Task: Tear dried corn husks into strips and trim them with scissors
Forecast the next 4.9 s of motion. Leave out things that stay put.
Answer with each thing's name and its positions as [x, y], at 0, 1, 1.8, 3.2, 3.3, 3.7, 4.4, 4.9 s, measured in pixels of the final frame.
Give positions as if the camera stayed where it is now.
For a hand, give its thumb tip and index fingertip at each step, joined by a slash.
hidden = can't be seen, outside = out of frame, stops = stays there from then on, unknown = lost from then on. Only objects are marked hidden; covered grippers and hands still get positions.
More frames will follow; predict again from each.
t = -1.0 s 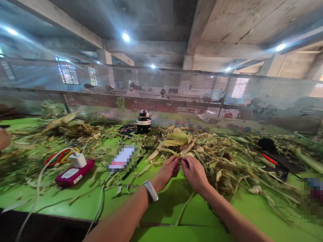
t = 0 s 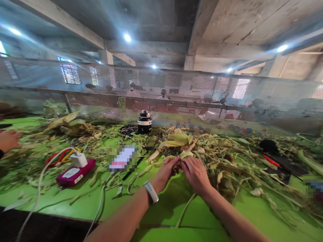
left hand: [181, 158]/[177, 163] [184, 160]/[177, 169] [183, 159]/[182, 164] [180, 157]/[182, 157] [179, 157]/[181, 156] [178, 155]/[176, 154] [188, 167]/[187, 167] [179, 157]/[179, 159]
right hand: [182, 163]/[180, 164] [184, 158]/[185, 161] [190, 154]/[192, 156] [176, 167]/[182, 174] [177, 167]/[183, 174] [177, 168]/[182, 175] [185, 159]/[187, 169] [181, 163]/[187, 173]

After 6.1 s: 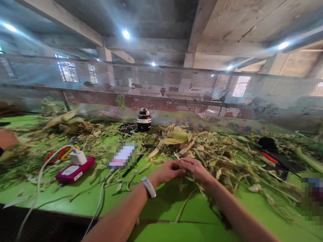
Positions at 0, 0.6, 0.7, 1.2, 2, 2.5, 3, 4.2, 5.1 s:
pale green corn husk strip: [185, 171] [183, 164] [180, 164] [179, 162] [181, 160] [179, 159] [177, 156] [179, 157] [180, 158]
left hand: [190, 173]/[184, 176] [190, 173]/[182, 179] [187, 166]/[183, 173] [183, 159]/[176, 167] [183, 160]/[182, 167] [181, 157]/[179, 161] [179, 154]/[176, 157] [179, 154]/[177, 159] [182, 160]/[181, 163]

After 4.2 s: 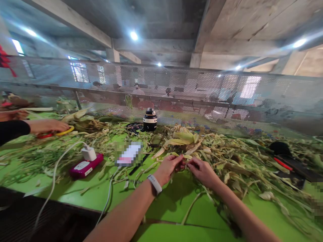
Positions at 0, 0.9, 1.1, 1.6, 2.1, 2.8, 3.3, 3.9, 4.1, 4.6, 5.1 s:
pale green corn husk strip: [185, 158] [186, 159] [186, 160] [183, 158] [182, 161] [182, 162] [182, 160] [184, 158] [185, 157] [177, 159] [183, 157]
left hand: [185, 155]/[183, 161] [189, 161]/[188, 164] [188, 161]/[187, 165] [186, 156]/[186, 158] [186, 157]/[185, 159] [183, 153]/[182, 156] [184, 155]/[182, 156] [184, 161]/[184, 159] [185, 158]/[184, 159] [180, 152]/[176, 152] [184, 161]/[183, 157]
right hand: [188, 165]/[187, 167] [191, 158]/[191, 164] [193, 156]/[191, 160] [181, 170]/[184, 176] [180, 175]/[188, 178] [181, 175]/[186, 177] [182, 173]/[187, 176] [188, 160]/[188, 163] [189, 159]/[189, 162] [184, 165]/[186, 170] [187, 160]/[188, 164]

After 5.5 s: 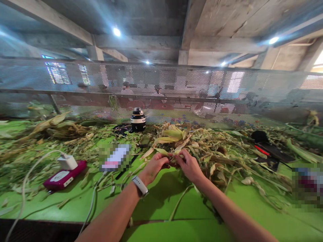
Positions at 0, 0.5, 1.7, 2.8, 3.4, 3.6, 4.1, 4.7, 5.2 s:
left hand: [171, 161]/[173, 157] [177, 160]/[175, 156] [177, 164]/[176, 162] [174, 157]/[170, 156] [171, 153]/[167, 154] [170, 153]/[165, 153] [168, 155]/[169, 153] [171, 159]/[172, 164] [172, 155]/[169, 153]
right hand: [176, 156]/[178, 159] [177, 154]/[178, 155] [176, 156]/[175, 159] [173, 159]/[173, 157] [171, 162]/[176, 150] [174, 160]/[174, 149] [172, 164]/[169, 165] [177, 157]/[176, 158] [176, 157]/[179, 148]

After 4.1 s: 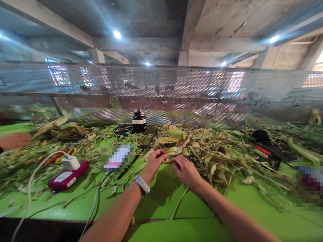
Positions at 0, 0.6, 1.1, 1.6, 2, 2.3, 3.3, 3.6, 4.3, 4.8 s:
pale green corn husk strip: [171, 153] [172, 156] [172, 156] [173, 155] [173, 153] [167, 146] [174, 157] [173, 156] [175, 157] [177, 169]
left hand: [169, 155]/[169, 153] [171, 159]/[173, 164] [172, 155]/[170, 153] [169, 152]/[165, 151] [168, 151]/[162, 151] [164, 148]/[159, 148] [174, 158]/[171, 155] [175, 158]/[170, 155] [178, 165]/[174, 161] [180, 171]/[179, 168]
right hand: [173, 164]/[170, 165] [178, 157]/[176, 158] [176, 157]/[180, 148] [181, 155]/[182, 158] [181, 150]/[184, 156] [189, 149]/[188, 150] [178, 155]/[176, 154] [173, 157]/[177, 158] [173, 159]/[177, 156] [177, 158]/[179, 161]

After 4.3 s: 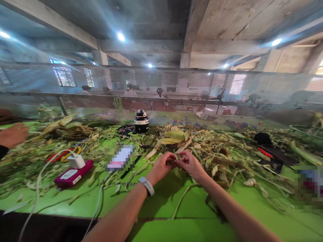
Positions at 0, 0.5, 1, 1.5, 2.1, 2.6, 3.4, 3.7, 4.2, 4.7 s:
pale green corn husk strip: [177, 158] [179, 169] [181, 167] [181, 173] [170, 154] [173, 156] [171, 152] [169, 151] [169, 150] [172, 150]
left hand: [180, 165]/[176, 161] [182, 171]/[181, 168] [179, 176]/[183, 178] [185, 173]/[188, 179] [175, 155]/[175, 154] [178, 160]/[177, 162] [176, 156]/[175, 153] [175, 153]/[174, 154] [171, 150]/[172, 150] [176, 152]/[178, 152]
right hand: [175, 160]/[179, 157] [179, 159]/[180, 161] [180, 154]/[181, 157] [182, 151]/[184, 154] [178, 156]/[178, 159] [183, 152]/[183, 156] [174, 162]/[177, 167] [174, 163]/[178, 169] [179, 157]/[179, 159] [169, 164]/[171, 168]

